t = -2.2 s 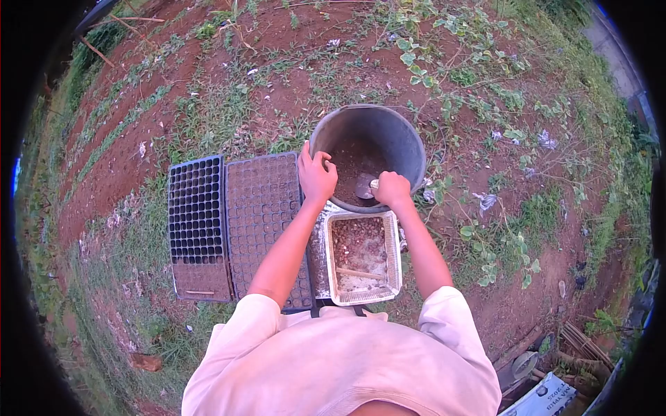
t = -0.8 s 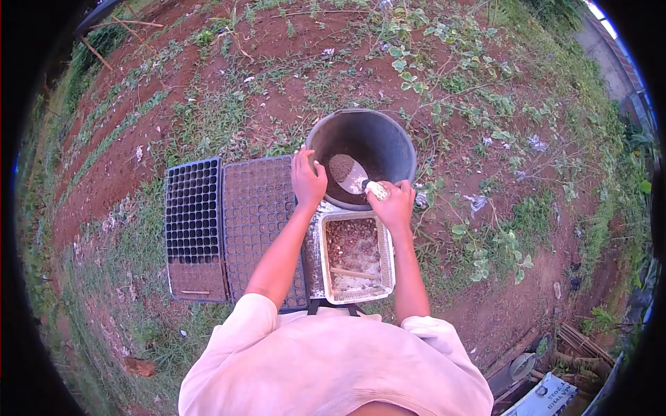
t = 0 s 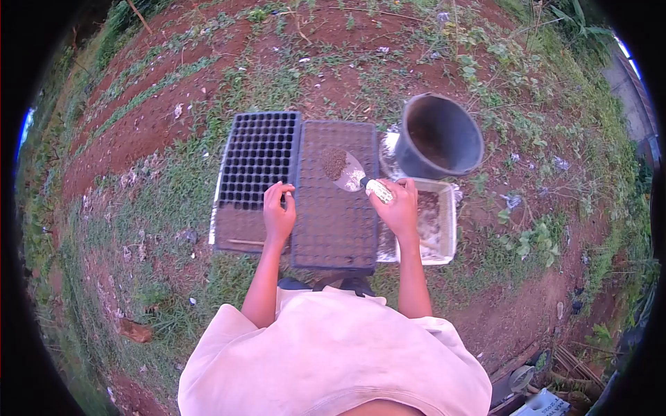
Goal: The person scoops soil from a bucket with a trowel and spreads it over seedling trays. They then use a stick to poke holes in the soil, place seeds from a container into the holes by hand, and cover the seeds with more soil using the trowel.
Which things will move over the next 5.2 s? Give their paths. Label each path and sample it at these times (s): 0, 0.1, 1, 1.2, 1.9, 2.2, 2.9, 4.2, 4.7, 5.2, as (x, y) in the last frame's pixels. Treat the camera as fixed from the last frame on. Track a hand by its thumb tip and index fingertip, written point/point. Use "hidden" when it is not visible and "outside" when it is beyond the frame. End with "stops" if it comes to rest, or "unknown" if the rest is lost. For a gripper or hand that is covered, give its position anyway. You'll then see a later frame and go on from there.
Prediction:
metal trowel with white patterned handle: (355, 177) (320, 193) (233, 227) (233, 226) (222, 217) (221, 214) (220, 211) (219, 212) (218, 240) (216, 228)
right hand: (371, 194)/(380, 182) (336, 208)/(345, 196) (241, 240)/(249, 227) (240, 239)/(248, 226) (228, 231)/(235, 222) (227, 230)/(232, 220) (225, 228)/(229, 217) (219, 235)/(226, 221) (223, 261)/(228, 251) (220, 244)/(225, 234)

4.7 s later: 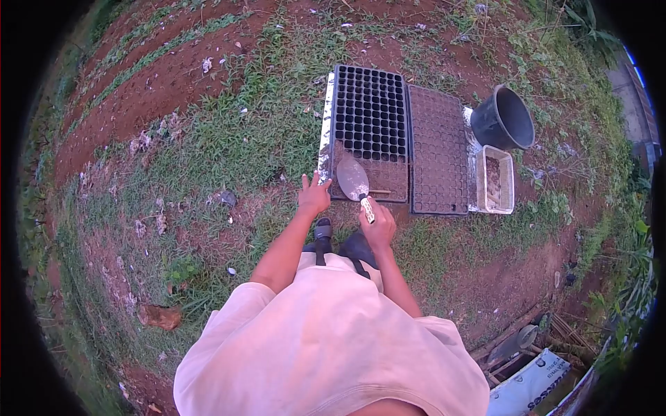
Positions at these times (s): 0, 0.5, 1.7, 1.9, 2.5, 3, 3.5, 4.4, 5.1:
metal trowel with white patterned handle: (357, 187) (354, 175) (357, 168) (355, 166) (364, 159) (361, 158) (358, 163) (485, 138) (502, 134)
left hand: (326, 195)/(330, 180) (326, 201)/(330, 184) (326, 197)/(331, 180) (325, 196)/(331, 180) (325, 198)/(331, 180) (324, 196)/(332, 180) (325, 194)/(331, 179) (455, 127)/(454, 124) (497, 123)/(497, 111)
right hand: (364, 209)/(371, 198) (360, 191)/(366, 181) (365, 184)/(371, 175) (362, 181)/(368, 173) (368, 180)/(374, 170) (365, 178)/(372, 169) (366, 182)/(372, 173) (500, 157)/(503, 155) (505, 124)/(505, 132)

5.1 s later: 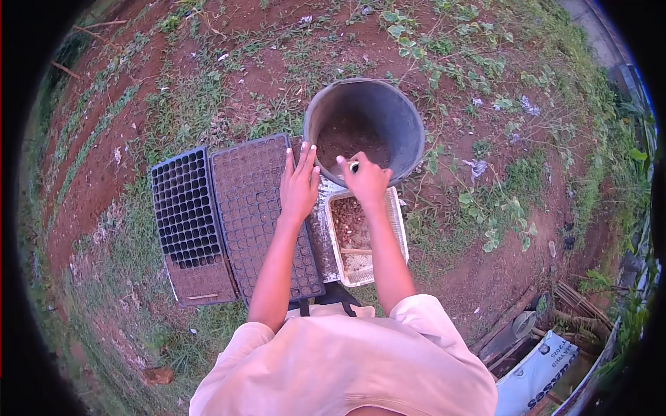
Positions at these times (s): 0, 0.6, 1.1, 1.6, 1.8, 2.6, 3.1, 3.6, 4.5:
thin wooden stick: (202, 296) (202, 296) (202, 296) (207, 291) (206, 289) (204, 287) (185, 281) (181, 275) (187, 275)
left hand: (316, 168)/(313, 146) (296, 200)/(298, 193) (221, 270)/(222, 265) (191, 303)/(188, 294) (191, 305)/(188, 294) (186, 297)/(185, 292) (175, 292)/(173, 287) (169, 286)/(168, 282) (177, 289)/(175, 276)
right hand: (340, 158)/(355, 163) (328, 195)/(342, 177) (244, 258)/(245, 247) (214, 300)/(210, 294) (216, 299)/(212, 292) (209, 292)/(209, 291) (181, 288)/(181, 287) (174, 283)/(177, 274) (177, 281)/(175, 275)

